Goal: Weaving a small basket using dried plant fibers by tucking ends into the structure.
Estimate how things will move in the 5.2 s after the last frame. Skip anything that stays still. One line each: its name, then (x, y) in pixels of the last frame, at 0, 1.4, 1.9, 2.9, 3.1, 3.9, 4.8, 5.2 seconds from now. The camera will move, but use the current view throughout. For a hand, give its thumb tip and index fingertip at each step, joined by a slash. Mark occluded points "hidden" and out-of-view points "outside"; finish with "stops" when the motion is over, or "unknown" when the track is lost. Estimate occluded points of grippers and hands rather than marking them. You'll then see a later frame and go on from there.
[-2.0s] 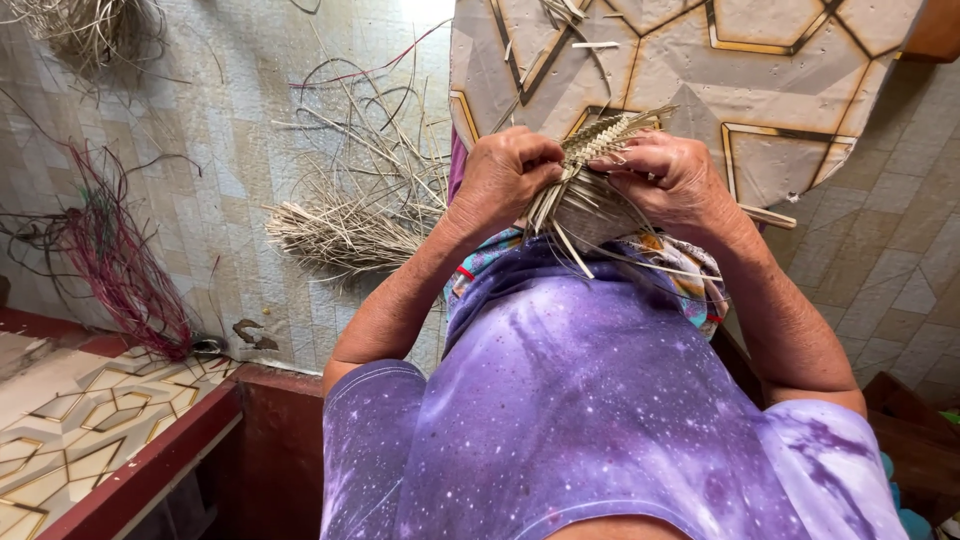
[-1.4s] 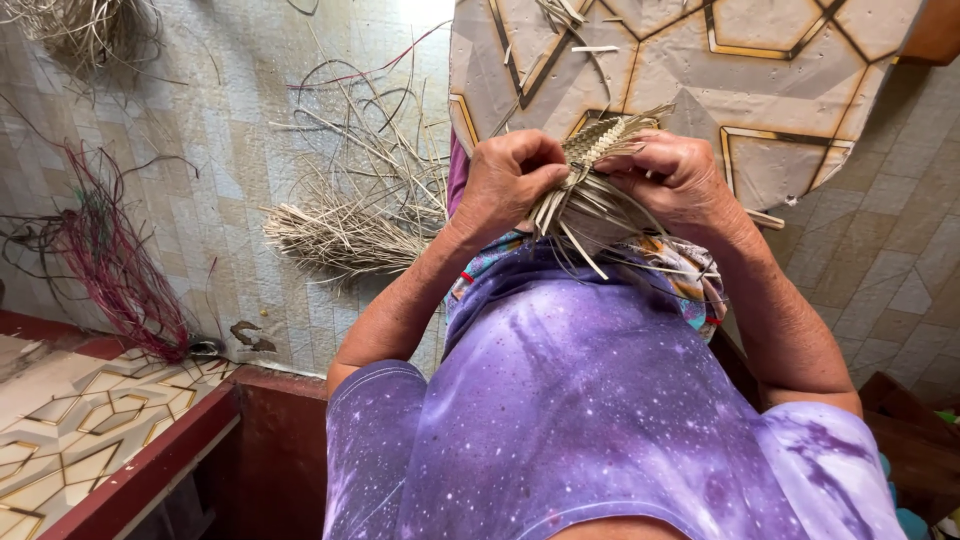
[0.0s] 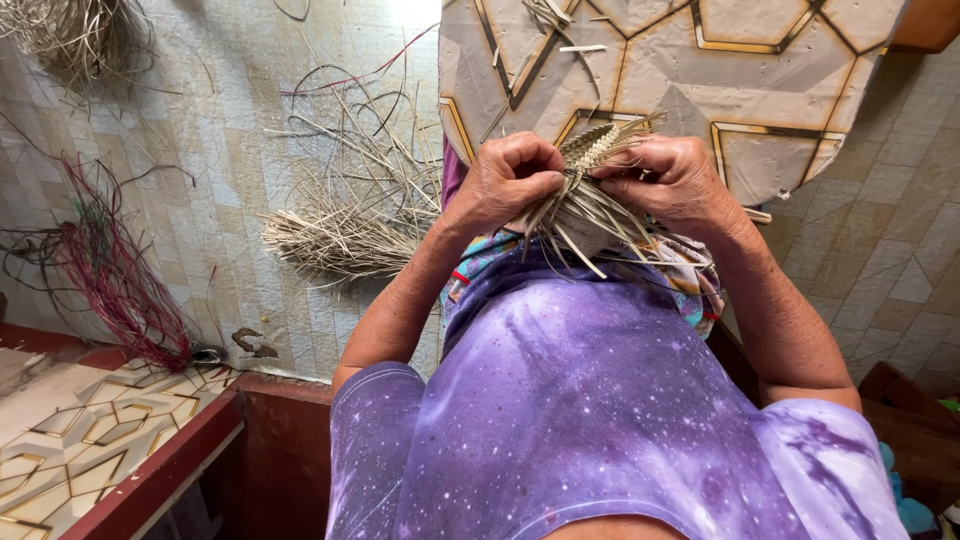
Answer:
left hand: (562, 184)/(560, 176) (566, 173)/(569, 177) (568, 173)/(572, 177) (566, 187)/(571, 187) (566, 185)/(573, 183) (566, 207)/(573, 156) (552, 186)/(553, 181) (554, 188)/(552, 187)
right hand: (598, 190)/(601, 178) (616, 195)/(604, 178) (620, 197)/(607, 202) (602, 199)/(600, 189) (597, 195)/(598, 183) (594, 191)/(589, 177) (592, 193)/(588, 184) (599, 199)/(596, 182)

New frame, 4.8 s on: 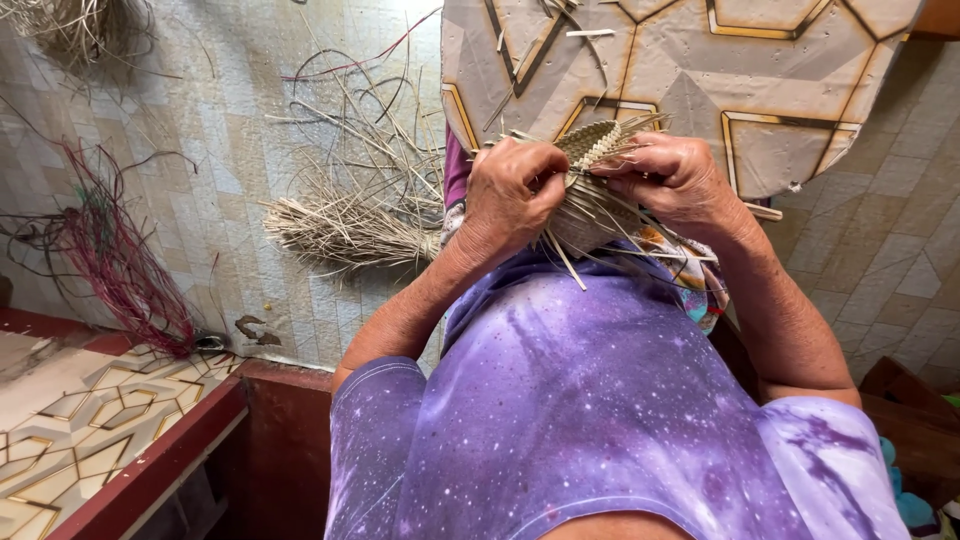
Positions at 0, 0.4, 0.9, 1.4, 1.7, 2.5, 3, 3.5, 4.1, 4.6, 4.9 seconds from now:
wooden-handled weaving tool: (759, 212) hidden hidden hidden hidden hidden (750, 212) (747, 220) (747, 229) (751, 234) (765, 242)
left hand: (561, 178)/(562, 173) (563, 180)/(561, 179) (571, 179)/(566, 178) (569, 181)/(564, 179) (573, 177)/(567, 177) (572, 180)/(569, 177) (574, 175)/(571, 178) (564, 164)/(575, 172) (573, 203)/(568, 180) (572, 197)/(569, 179) (570, 190)/(570, 180)
right hand: (603, 186)/(599, 177) (610, 192)/(608, 175) (616, 191)/(614, 168) (616, 192)/(615, 170) (620, 191)/(616, 170) (618, 191)/(614, 171) (601, 190)/(595, 177) (603, 190)/(588, 179) (623, 195)/(586, 174) (629, 195)/(597, 180) (648, 193)/(614, 176)

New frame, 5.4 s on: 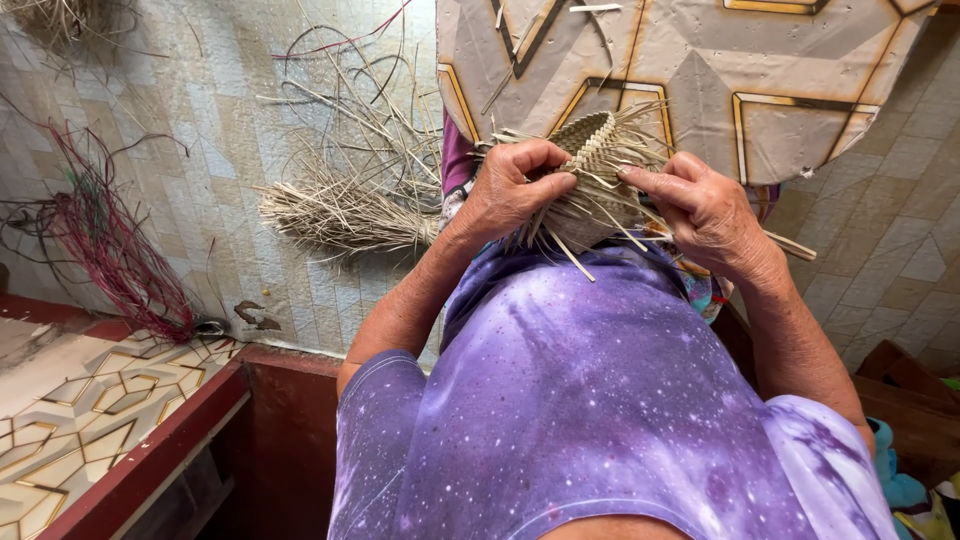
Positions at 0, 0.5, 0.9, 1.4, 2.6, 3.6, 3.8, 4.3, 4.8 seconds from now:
wooden-handled weaving tool: (780, 241) (784, 244) (789, 246) hidden hidden hidden hidden (740, 180) hidden
left hand: (575, 184)/(573, 173) (570, 174)/(571, 179) (566, 169)/(570, 169) (558, 165)/(558, 168) (571, 170)/(574, 169) stops
right hand: (654, 189)/(622, 171) (659, 189)/(627, 174) (668, 189)/(636, 171) (689, 173)/(697, 158) (622, 185)/(612, 181) (612, 181)/(617, 170) (611, 184)/(614, 171) (614, 174)/(609, 176) (610, 191)/(608, 184)

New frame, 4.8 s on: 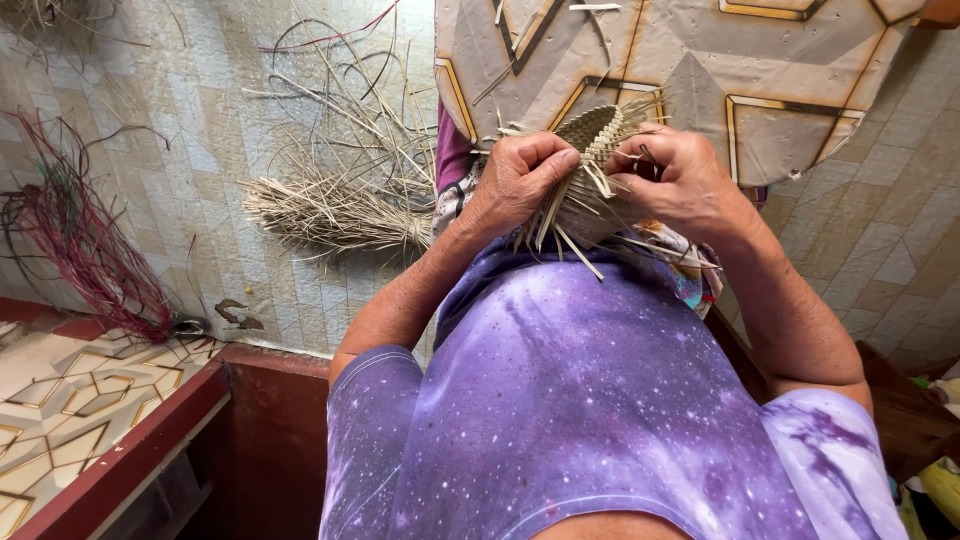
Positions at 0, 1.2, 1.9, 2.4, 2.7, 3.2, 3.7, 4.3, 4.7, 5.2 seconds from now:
wooden-handled weaving tool: hidden (649, 145) (659, 152) hidden hidden hidden (767, 214) stops
left hand: (573, 155)/(578, 169) (574, 160)/(579, 170) (579, 175)/(579, 171) (582, 168)/(577, 170) (579, 184)/(584, 170) (585, 146)/(575, 170) (560, 127)/(573, 158) (560, 161)/(570, 162) (561, 162)/(569, 165) (573, 170)/(581, 171)
right hand: (611, 185)/(610, 178) (606, 179)/(614, 180) (608, 176)/(620, 167) (606, 190)/(615, 190) (604, 190)/(617, 187) (681, 179)/(664, 186) (626, 187)/(600, 175) (626, 177)/(606, 175) (624, 175)/(608, 176) (624, 186)/(605, 176)

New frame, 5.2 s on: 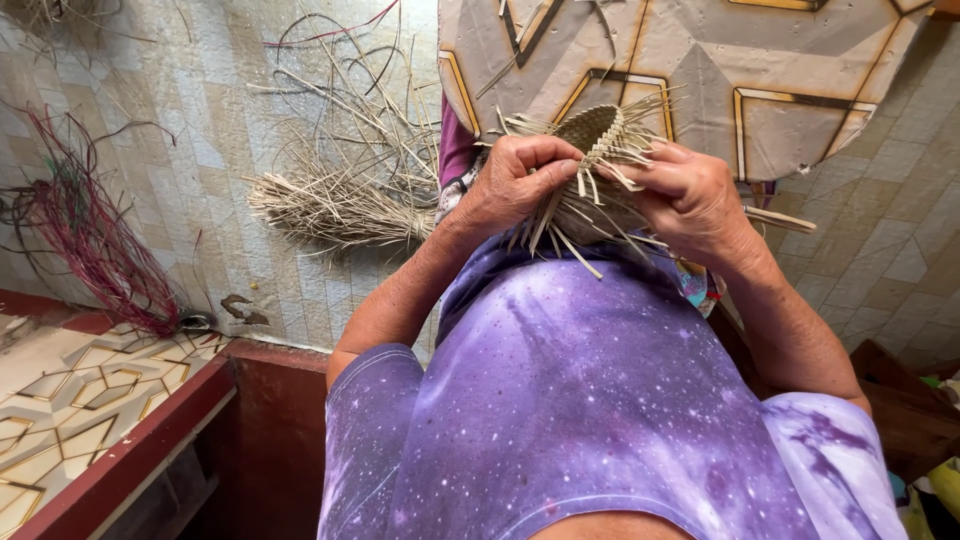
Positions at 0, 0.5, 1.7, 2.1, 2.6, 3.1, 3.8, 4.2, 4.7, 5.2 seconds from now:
small woven straw basket: (594, 171) (595, 167) (598, 159) (595, 166) (613, 174) (592, 166) stops
wooden-handled weaving tool: (765, 216) (761, 218) hidden hidden (852, 240) (769, 207) (775, 204) (766, 192) (785, 211) (769, 225)
right hand: (626, 186)/(606, 177) (625, 195)/(613, 180) (610, 192)/(591, 167) (601, 155)/(604, 147) (692, 211)/(671, 187) (625, 183)/(611, 181) (632, 186)/(613, 187) (619, 185)/(609, 181) (636, 190)/(623, 187) (620, 189)/(613, 180)

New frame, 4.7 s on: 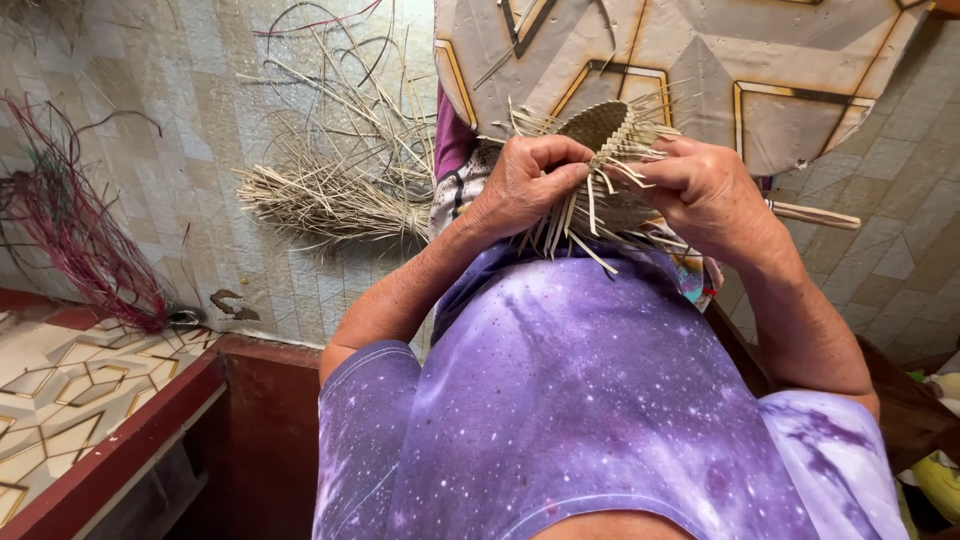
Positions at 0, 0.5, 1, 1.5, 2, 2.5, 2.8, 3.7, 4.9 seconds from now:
wooden-handled weaving tool: (789, 212) (773, 226) (778, 202) (770, 193) (762, 191) (759, 200) (759, 201) (761, 201) (755, 188)
left hand: (584, 174)/(592, 171) (582, 172)/(590, 167) (585, 177)/(593, 172) (583, 177)/(593, 171) (583, 184)/(594, 178) (575, 189)/(586, 138) (591, 189)/(591, 185) (571, 177)/(568, 171) (580, 180)/(575, 170)
right hand: (639, 189)/(627, 186) (623, 187)/(617, 179) (627, 189)/(616, 183) (616, 186)/(615, 179) (615, 193)/(618, 185) (608, 189)/(614, 180) (604, 185)/(608, 175) (606, 187)/(610, 176) (608, 177)/(602, 174)

